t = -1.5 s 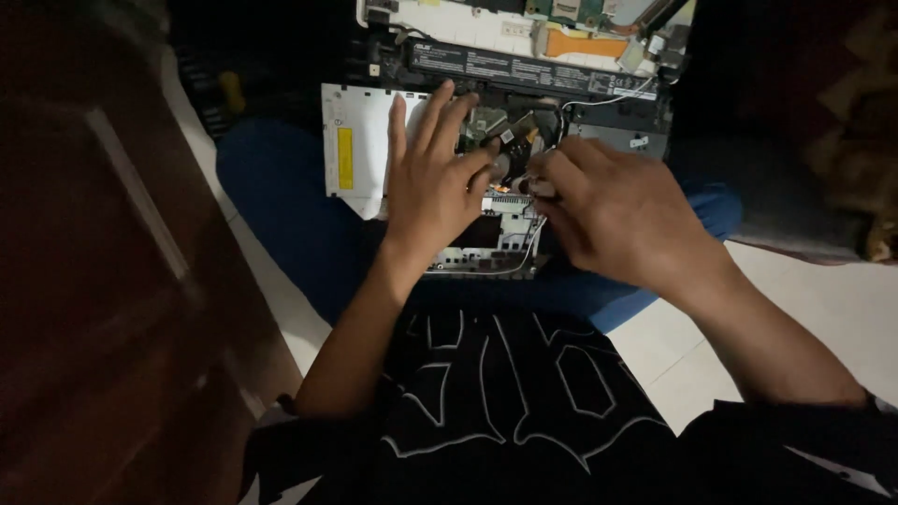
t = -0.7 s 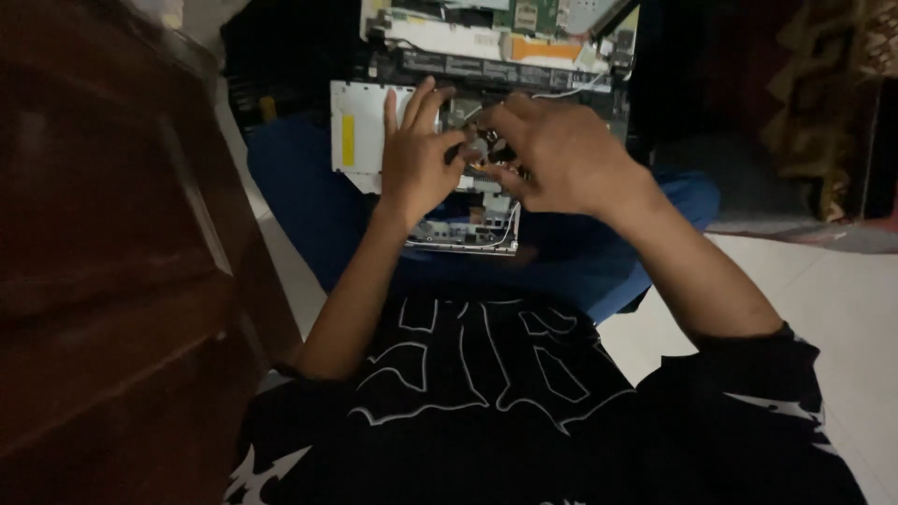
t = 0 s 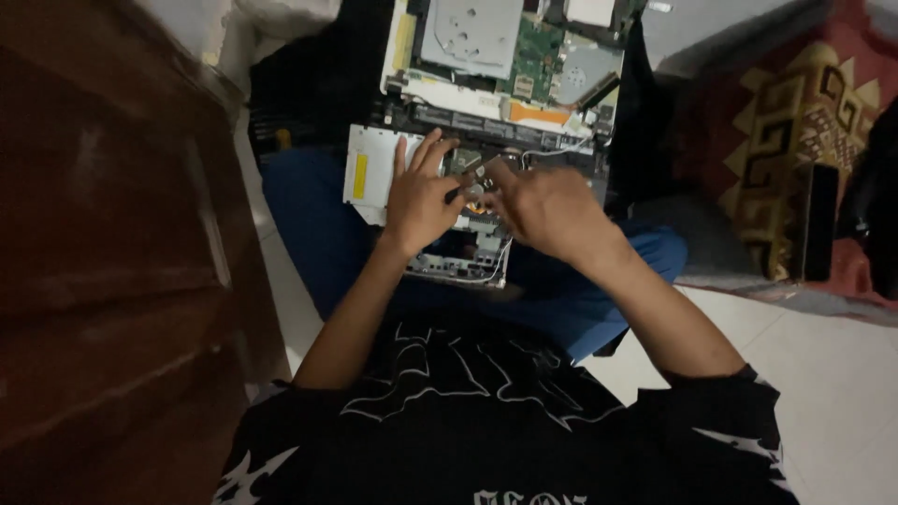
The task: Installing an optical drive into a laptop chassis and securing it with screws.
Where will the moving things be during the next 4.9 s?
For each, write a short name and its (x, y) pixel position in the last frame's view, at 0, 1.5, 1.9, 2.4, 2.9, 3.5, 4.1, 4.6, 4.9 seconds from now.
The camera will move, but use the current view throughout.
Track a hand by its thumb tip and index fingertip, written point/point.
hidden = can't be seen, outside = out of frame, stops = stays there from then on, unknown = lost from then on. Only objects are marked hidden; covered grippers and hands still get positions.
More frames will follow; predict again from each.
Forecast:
black and white screwdriver: (487, 194) (501, 202) (505, 207) (503, 207) (503, 207) (502, 206) (507, 213) (575, 249) (596, 277)
left hand: (463, 190)/(467, 186) (466, 201)/(463, 196) (470, 204)/(470, 190) (469, 206)/(471, 192) (468, 206)/(470, 191) (472, 204)/(470, 191) (471, 205)/(470, 191) (472, 205)/(466, 191) (504, 207)/(502, 197)
right hand: (494, 206)/(496, 180) (508, 219)/(496, 177) (504, 223)/(500, 180) (509, 219)/(493, 175) (504, 218)/(500, 183) (508, 222)/(493, 184) (511, 227)/(512, 190) (577, 255)/(591, 247) (604, 284)/(615, 279)

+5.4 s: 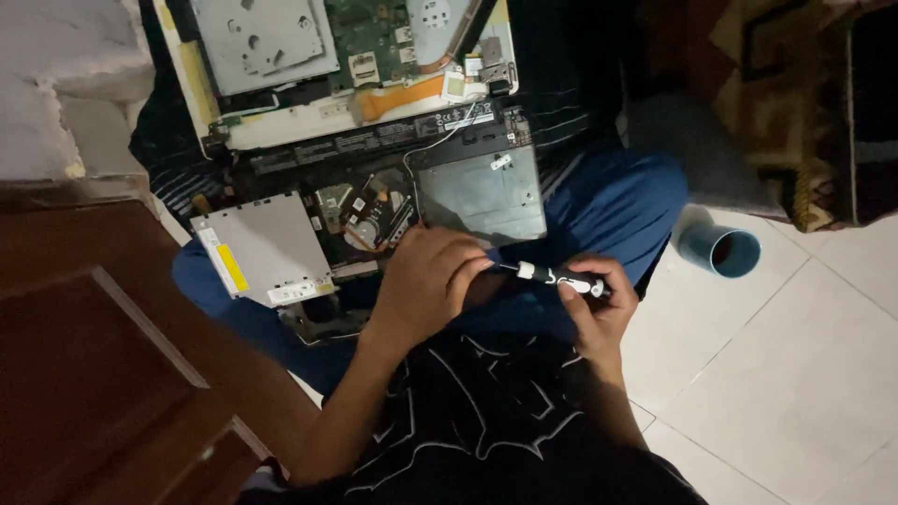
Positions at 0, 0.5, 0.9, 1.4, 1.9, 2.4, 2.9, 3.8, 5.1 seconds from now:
black and white screwdriver: (553, 276) (602, 271) (595, 272) (431, 285) (366, 274) (367, 273) (364, 275) (340, 283) (318, 281)
left hand: (491, 258)/(486, 254) (521, 213)/(502, 207) (414, 236)/(400, 232) (355, 262)/(334, 247) (362, 262)/(347, 244) (361, 263)/(347, 244) (364, 263)/(350, 245) (363, 260)/(349, 242) (365, 263)/(355, 248)
right hand: (554, 284)/(569, 271) (618, 278)/(625, 269) (612, 278)/(622, 267) (434, 295)/(446, 275) (371, 279)/(377, 260) (370, 279)/(380, 260) (365, 282)/(381, 262) (339, 299)/(353, 279) (340, 283)/(285, 238)

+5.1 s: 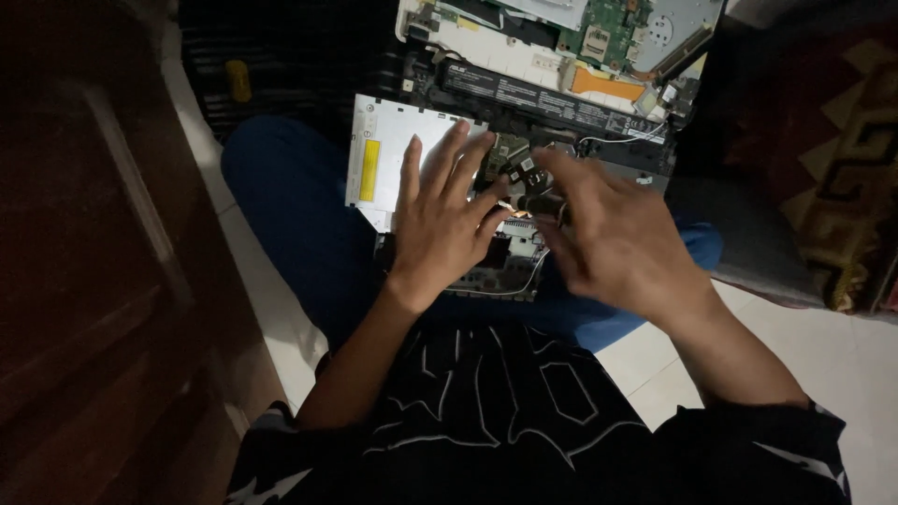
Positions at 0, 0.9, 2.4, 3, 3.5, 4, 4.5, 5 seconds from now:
black and white screwdriver: (540, 206) (542, 205) (559, 213) (653, 259) (669, 282) (687, 295) (665, 273) (575, 199)
left hand: (509, 208)/(503, 190) (513, 208)/(502, 185) (516, 208)/(500, 189) (555, 234)/(559, 214) (641, 250)/(628, 245) (652, 223)/(638, 222) (518, 175)/(512, 166) (511, 184)/(500, 174)
right hand: (547, 216)/(551, 149) (544, 218)/(547, 161) (572, 229)/(576, 188) (661, 269)/(691, 250) (674, 288)/(693, 279) (696, 300)/(711, 292) (664, 275)/(688, 274) (573, 199)/(596, 189)

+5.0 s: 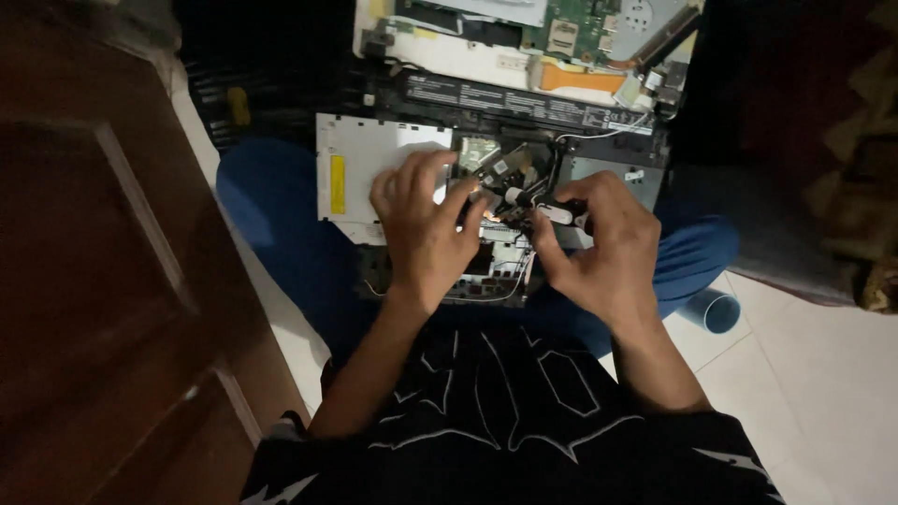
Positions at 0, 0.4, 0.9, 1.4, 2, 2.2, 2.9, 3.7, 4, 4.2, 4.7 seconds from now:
black and white screwdriver: (540, 206) (533, 203) (534, 202) (521, 198) (527, 197) (524, 194) (516, 189) (536, 195) stops
right hand: (539, 206)/(560, 195) (531, 198)/(550, 187) (531, 201)/(552, 190) (520, 212)/(528, 204) (529, 220)/(532, 205) (523, 208)/(540, 191) (519, 195)/(520, 152) (533, 204)/(547, 186) stops

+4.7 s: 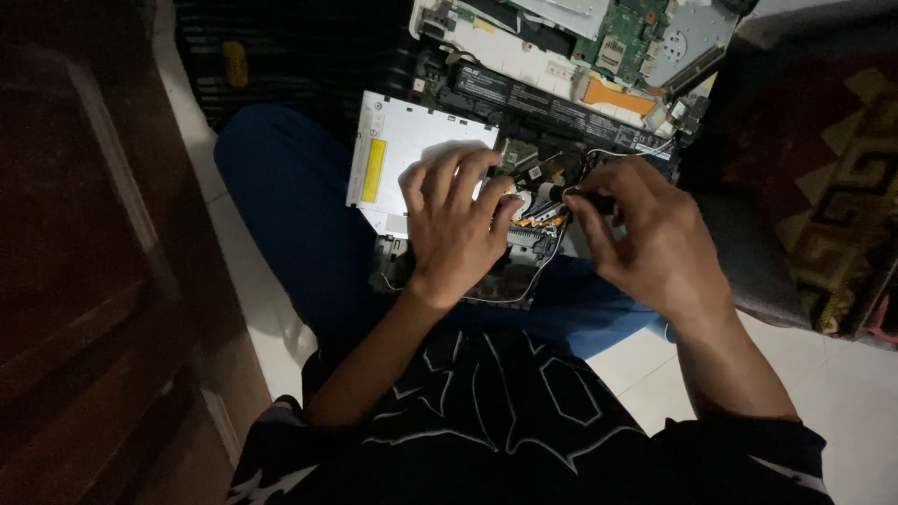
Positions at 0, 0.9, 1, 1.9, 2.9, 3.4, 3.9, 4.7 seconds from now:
black and white screwdriver: (578, 198) (567, 202) (563, 200) (562, 184) (575, 191) (571, 197) stops
right hand: (575, 205)/(591, 194) (567, 217)/(577, 204) (571, 223)/(572, 205) (557, 189)/(571, 163) (559, 224)/(595, 163) (580, 232)/(586, 171) (595, 238)/(584, 178) (589, 236)/(587, 174)

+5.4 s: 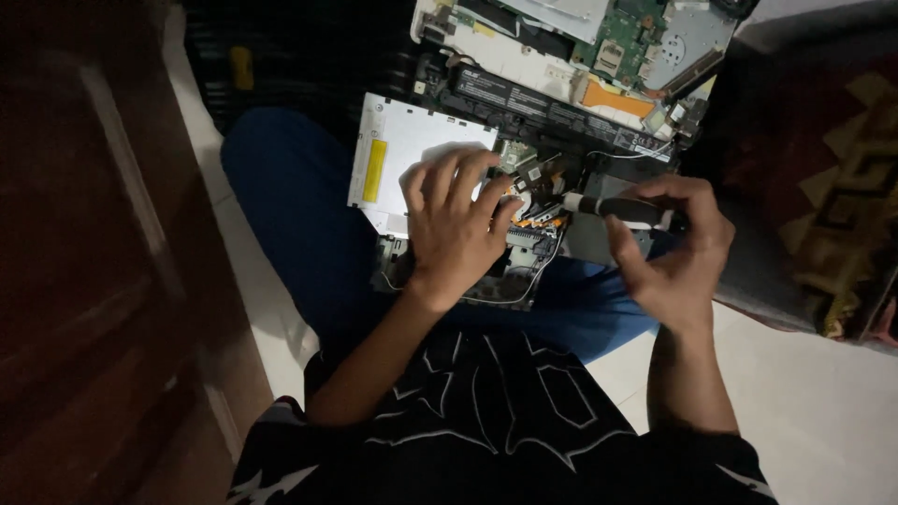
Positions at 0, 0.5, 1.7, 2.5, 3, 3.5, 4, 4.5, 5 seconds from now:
black and white screwdriver: (610, 209) (665, 254) (688, 321) (690, 310) (669, 137) (556, 59) stops
left hand: (520, 195)/(502, 185) (584, 242)/(578, 222) (609, 240)/(601, 235) (541, 221)/(528, 177) (534, 224)/(533, 190) (534, 217)/(523, 204) (534, 213)/(526, 198) stops
right hand: (613, 223)/(648, 193) (671, 269)/(705, 247) (698, 327)/(706, 320) (704, 316)/(712, 311) (660, 157)/(699, 157) (569, 88)/(599, 75) (594, 194)/(614, 172) (542, 241)/(584, 185) (546, 204)/(574, 190)

